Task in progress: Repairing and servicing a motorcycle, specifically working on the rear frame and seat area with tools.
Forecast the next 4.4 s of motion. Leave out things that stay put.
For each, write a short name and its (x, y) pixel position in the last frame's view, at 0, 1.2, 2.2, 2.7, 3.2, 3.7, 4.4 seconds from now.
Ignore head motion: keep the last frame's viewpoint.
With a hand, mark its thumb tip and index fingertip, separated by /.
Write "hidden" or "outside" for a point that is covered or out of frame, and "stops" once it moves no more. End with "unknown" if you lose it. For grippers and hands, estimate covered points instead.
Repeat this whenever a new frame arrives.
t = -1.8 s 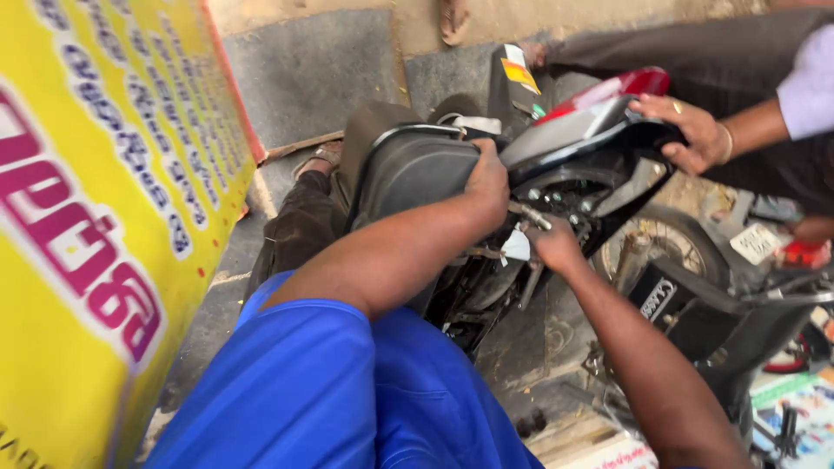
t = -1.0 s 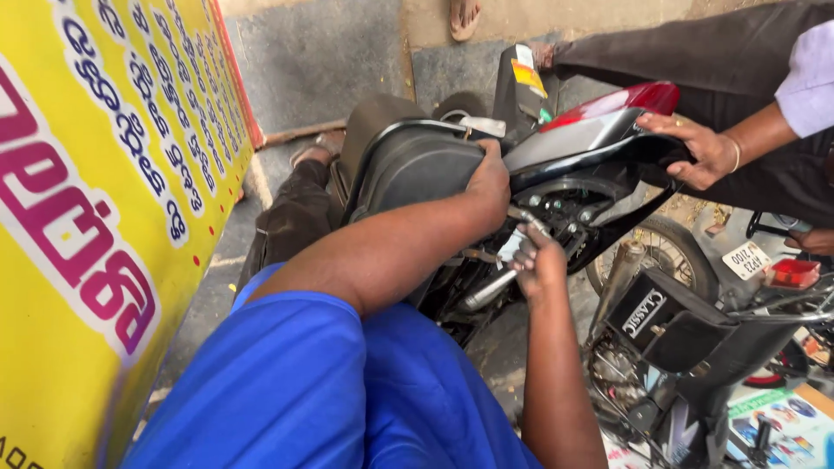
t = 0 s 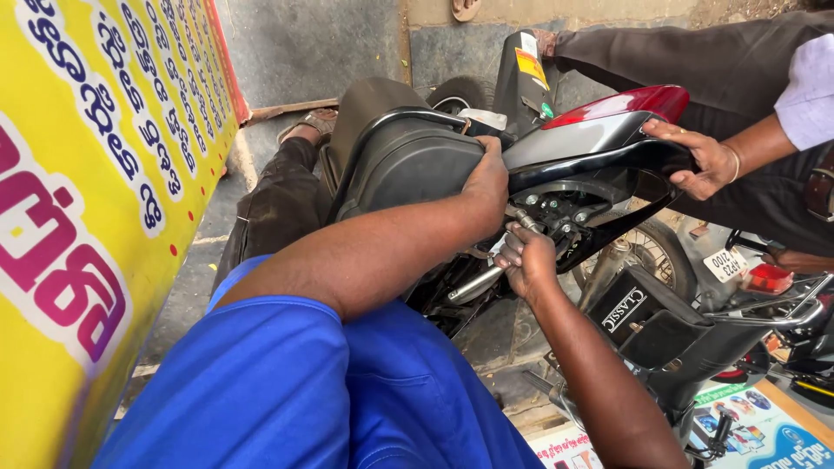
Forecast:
L-shaped metal socket wrench: (493, 274) (491, 255) (537, 237) (481, 266) (528, 240) (480, 279) (497, 263)
left hand: (469, 208)/(477, 189) (464, 212)/(471, 193) (477, 216)/(480, 197) (469, 220)/(473, 199) (470, 218)/(470, 196) (468, 216)/(464, 194) (460, 214)/(456, 187)
right hand: (516, 224)/(509, 225) (523, 219)/(517, 220) (529, 240)/(535, 224) (515, 225)/(510, 224) (521, 239)/(526, 228) (512, 235)/(503, 234) (509, 231)/(499, 236)

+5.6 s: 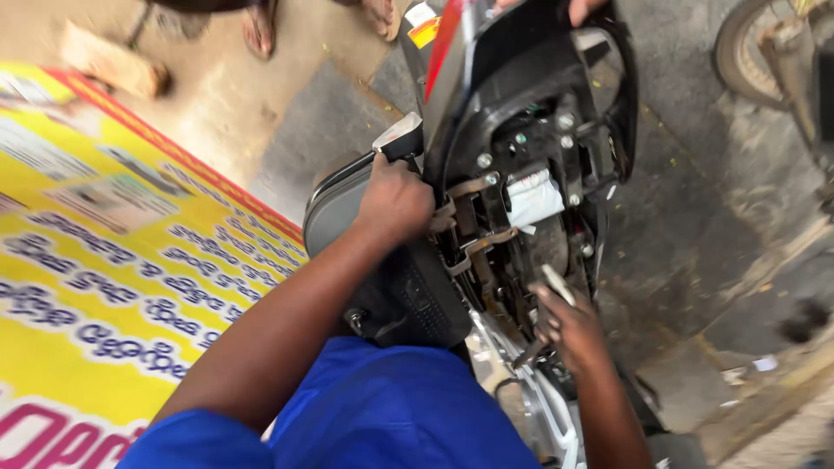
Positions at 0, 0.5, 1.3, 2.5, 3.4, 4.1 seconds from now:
L-shaped metal socket wrench: (558, 306) (501, 395) (529, 386) (333, 359) (327, 354) (324, 346)
left hand: (427, 208)/(412, 206) (445, 223)/(401, 199) (529, 368)/(520, 334) (342, 314)/(339, 296) (337, 299)/(342, 298) (326, 288)/(332, 292)
right hand: (540, 290)/(531, 291) (490, 390)/(501, 386) (536, 369)/(539, 343) (658, 444)/(649, 434) (466, 275)/(464, 271) (457, 268)/(451, 263)

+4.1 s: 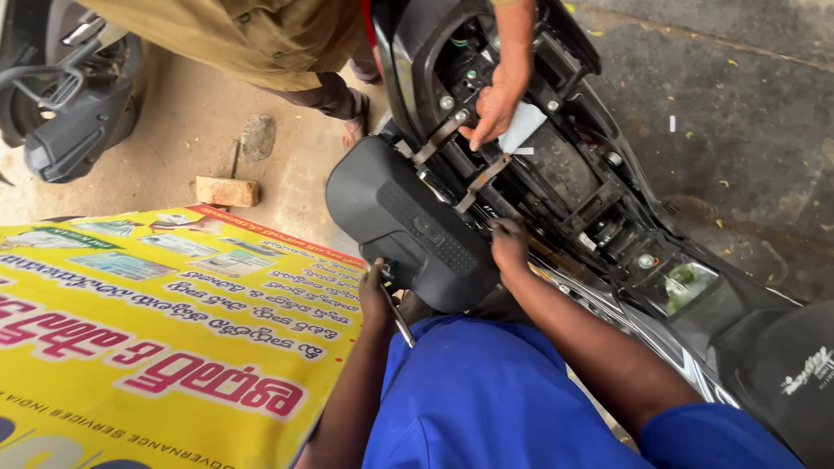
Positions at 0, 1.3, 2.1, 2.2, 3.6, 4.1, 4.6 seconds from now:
L-shaped metal socket wrench: (394, 310) (393, 302) (391, 302) (389, 301) (440, 208) stops
left hand: (378, 258)/(388, 266) (377, 260)/(385, 269) (379, 261)/(384, 268) (378, 257)/(382, 265) (471, 195)/(464, 165) stops
right hand: (497, 222)/(491, 221) (510, 160)/(512, 154) (506, 161)/(508, 153) (506, 163)/(509, 157) (505, 157)/(509, 149) (500, 158)/(511, 152) (501, 150)/(515, 160)

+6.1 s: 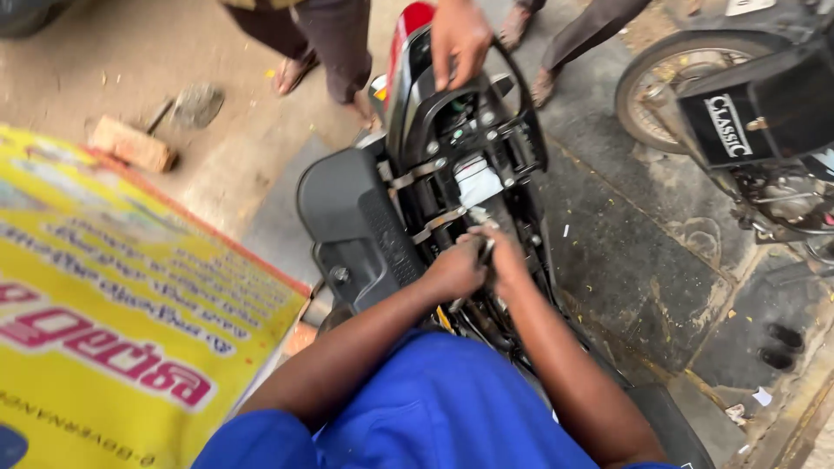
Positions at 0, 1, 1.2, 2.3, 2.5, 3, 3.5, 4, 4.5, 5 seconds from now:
L-shaped metal socket wrench: (483, 253) (508, 186) (506, 181) (495, 231) (486, 258) (499, 230) (495, 225) (492, 220) (515, 179) (523, 208)
left hand: (479, 268)/(474, 242) (416, 232)/(416, 228) (416, 230)/(416, 229) (417, 231)/(417, 228) (418, 227)/(417, 227) (463, 255)/(461, 252) (531, 247)/(488, 212) (415, 264)/(404, 250) (430, 240)/(434, 235) (431, 240)/(438, 227)
right hand: (483, 227)/(469, 231) (471, 223)/(482, 215) (468, 221)/(482, 213) (457, 220)/(475, 218) (467, 207)/(467, 224) (507, 235)/(509, 228) unknown

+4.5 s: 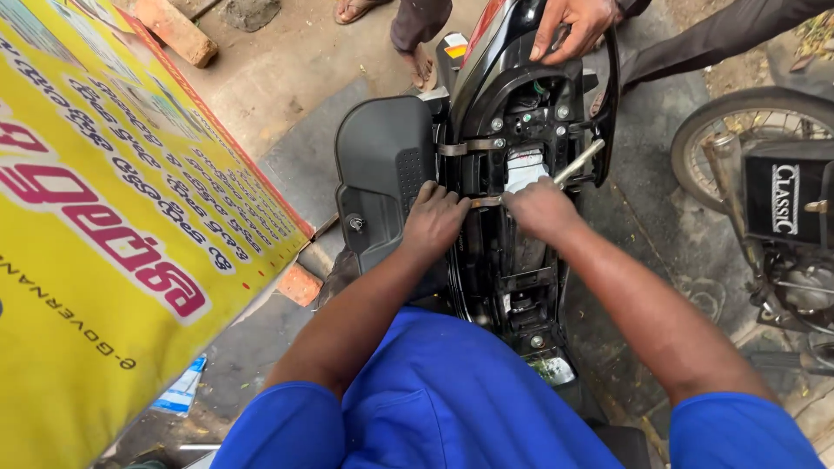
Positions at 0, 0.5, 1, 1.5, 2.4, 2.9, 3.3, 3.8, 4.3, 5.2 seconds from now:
L-shaped metal socket wrench: (560, 176) (558, 209) (551, 220) (560, 212) (550, 224) (458, 331) (400, 329) (383, 326) (380, 317) (385, 304)
left hand: (455, 210)/(460, 207) (456, 211)/(468, 200) (455, 212)/(467, 201) (455, 213)/(465, 203) (466, 212)/(469, 202) (464, 214)/(460, 206) (468, 215)/(466, 211) (462, 212)/(462, 207) (452, 217)/(451, 205) (400, 258)/(392, 244)
right hand: (521, 213)/(515, 203) (503, 214)/(515, 202) (498, 212)/(512, 202) (508, 215)/(517, 205) (511, 212)/(512, 199) (447, 297)/(448, 295) (392, 329)/(399, 329) (375, 321)/(379, 320) (376, 308)/(380, 314) (393, 265)/(402, 260)

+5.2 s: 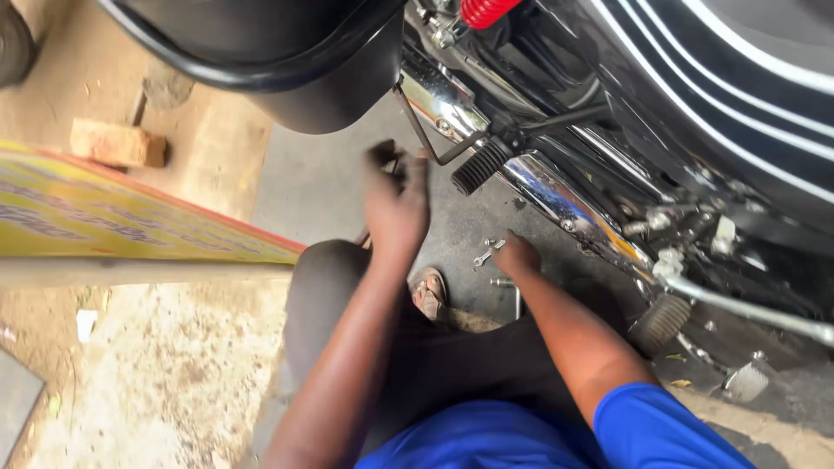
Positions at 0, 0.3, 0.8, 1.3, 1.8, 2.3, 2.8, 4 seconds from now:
small metal bolt: hidden hidden hidden (476, 270) (498, 125) hidden hidden hidden
left hand: (418, 149)/(392, 143) (450, 133)/(438, 157) (471, 119)/(462, 134) (472, 136)/(469, 134) (476, 129)/(464, 135) (477, 121)/(469, 127) (474, 125)/(467, 126) (480, 120)/(478, 122)
right hand: (490, 251)/(501, 238) (473, 262)/(482, 242) (479, 257)/(493, 247) (475, 272)/(480, 268) (492, 129)/(498, 116) (502, 128)/(513, 121) (509, 122)/(507, 114) (514, 117)/(514, 109)

